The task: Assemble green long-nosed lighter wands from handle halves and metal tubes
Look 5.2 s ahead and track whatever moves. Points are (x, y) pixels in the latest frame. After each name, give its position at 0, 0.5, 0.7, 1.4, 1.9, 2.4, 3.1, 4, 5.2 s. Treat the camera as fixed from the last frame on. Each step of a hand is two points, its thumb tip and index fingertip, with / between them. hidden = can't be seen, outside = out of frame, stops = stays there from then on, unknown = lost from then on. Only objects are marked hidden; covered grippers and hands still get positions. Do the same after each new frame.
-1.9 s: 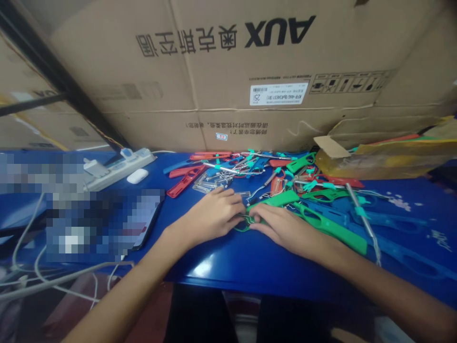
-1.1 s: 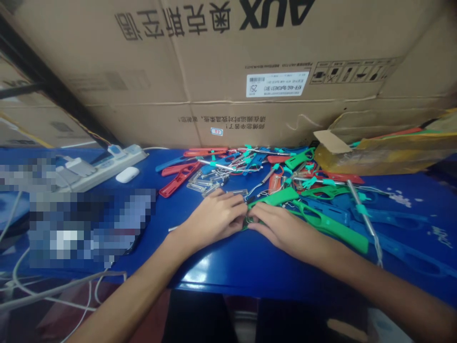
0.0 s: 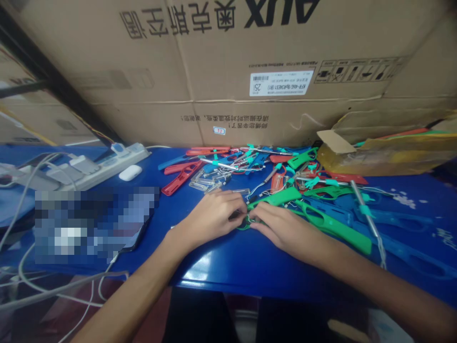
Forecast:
left hand: (244, 215)/(244, 216) (243, 217)/(243, 220) (242, 216)/(244, 218) (244, 218)/(242, 223) (241, 224)/(247, 219) (245, 236)/(247, 217) (237, 229)/(245, 215) (220, 214)/(224, 213) (225, 216)/(227, 214)
right hand: (252, 226)/(252, 226) (253, 225)/(250, 226) (253, 225)/(251, 227) (257, 226)/(254, 228) (262, 223)/(252, 223) (266, 222)/(252, 220) (252, 229)/(253, 223) (252, 227)/(252, 222) (240, 235)/(230, 220)

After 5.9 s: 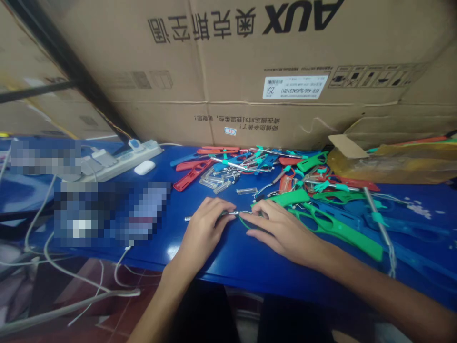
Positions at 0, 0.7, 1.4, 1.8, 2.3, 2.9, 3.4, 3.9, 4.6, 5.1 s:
green lighter handle half: (264, 223) (269, 226) (270, 227) (271, 229) (271, 230) (271, 231) (271, 231) stops
metal lighter tube with wires: (211, 215) (217, 220) (215, 218) (215, 219) (216, 221) stops
left hand: (234, 215)/(236, 211) (241, 222)/(243, 216) (240, 220)/(250, 215) (240, 219)/(247, 218) (242, 221)/(249, 218) (242, 222)/(251, 219) (243, 223)/(252, 219) (243, 224)/(251, 217) (243, 226)/(253, 221) (244, 226)/(251, 223)
right hand: (251, 232)/(241, 218) (249, 219)/(246, 218) (263, 218)/(257, 210) (276, 222)/(273, 223) (255, 224)/(257, 223) (254, 221)/(258, 224) (258, 217)/(257, 218) (263, 214)/(261, 211) (264, 217)/(259, 219) (262, 223)/(256, 226)

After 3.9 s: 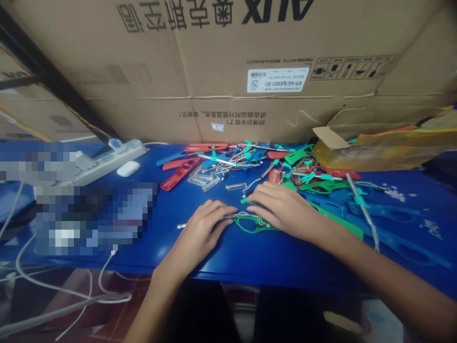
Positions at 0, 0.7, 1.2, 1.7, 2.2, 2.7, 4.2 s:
right hand: (251, 208)/(250, 205) (253, 211)/(248, 213) (251, 217)/(246, 220) (247, 219)/(243, 219) (245, 218)/(243, 219) (247, 218)/(250, 221) (256, 216)/(252, 219)

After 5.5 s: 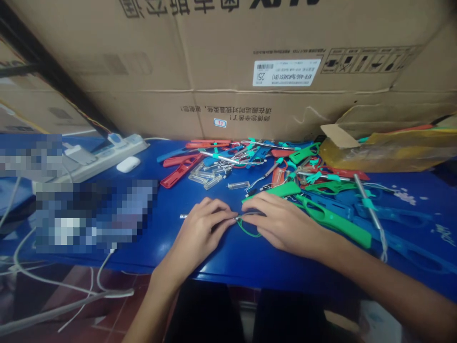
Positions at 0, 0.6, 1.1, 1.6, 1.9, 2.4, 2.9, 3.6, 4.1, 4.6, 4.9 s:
green lighter handle half: (264, 228) (261, 226) (264, 221) (268, 224) (272, 224) (276, 221) (276, 221) (281, 230) (282, 232) (284, 233) (287, 236)
metal lighter tube with wires: (207, 217) (205, 219) (207, 220) (206, 219) (206, 218) (206, 218) (212, 216) (219, 211) (219, 213) (221, 214) (223, 213)
left hand: (234, 221)/(239, 220) (233, 219)/(238, 220) (235, 220)/(241, 219) (233, 218)/(239, 219) (233, 219)/(239, 221) (236, 219)/(238, 221) (240, 220)/(244, 219) (245, 221)/(250, 217) (244, 218)/(262, 206) (241, 222)/(263, 221) (241, 223)/(264, 224)
right hand: (254, 223)/(243, 221) (253, 226)/(236, 224) (242, 217)/(242, 222) (245, 219)/(238, 222) (239, 233)/(228, 221) (310, 240)/(320, 211) unknown

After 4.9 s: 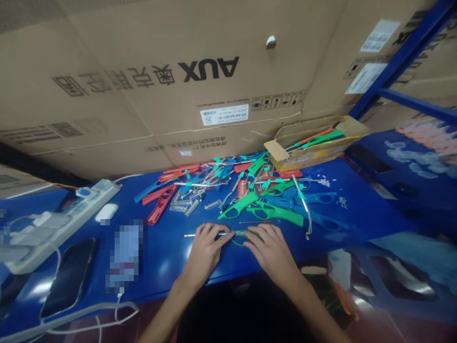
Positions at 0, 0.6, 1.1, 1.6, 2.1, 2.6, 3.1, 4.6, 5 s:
left hand: (221, 237)/(237, 233) (225, 237)/(237, 230) (221, 238)/(238, 228) (223, 239)/(239, 229) (222, 238)/(238, 229) (227, 237)/(233, 228) (229, 230)/(233, 217) (267, 187)/(269, 187) (228, 242)/(235, 241)
right hand: (247, 241)/(244, 235) (241, 232)/(242, 236) (249, 225)/(245, 226) (241, 233)/(243, 233) (239, 230)/(242, 231) (254, 234)/(250, 228) (276, 226)/(273, 223) (286, 225)/(289, 213) (287, 264)/(291, 240)

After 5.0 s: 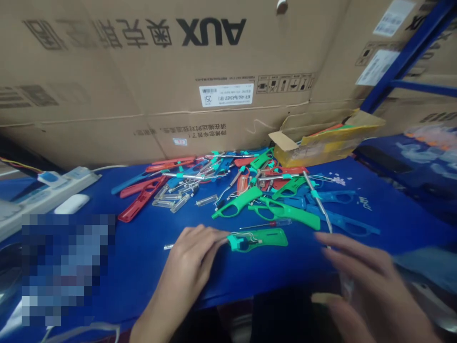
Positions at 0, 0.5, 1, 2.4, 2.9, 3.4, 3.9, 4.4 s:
small teal plastic trigger: (234, 243) (240, 247) (236, 243) (242, 242) (242, 240) (242, 242) (244, 242) (245, 240)
left hand: (223, 244)/(233, 244) (230, 245)/(236, 247) (228, 239)/(230, 243) (237, 236)/(236, 242) (238, 237)/(238, 241) (235, 239)/(242, 239) (242, 235)/(240, 240) (244, 235)/(241, 238)
right hand: (315, 275)/(318, 235) (259, 251)/(256, 239) (260, 247)/(253, 242) (265, 246)/(250, 249) (268, 245)/(256, 250) stops

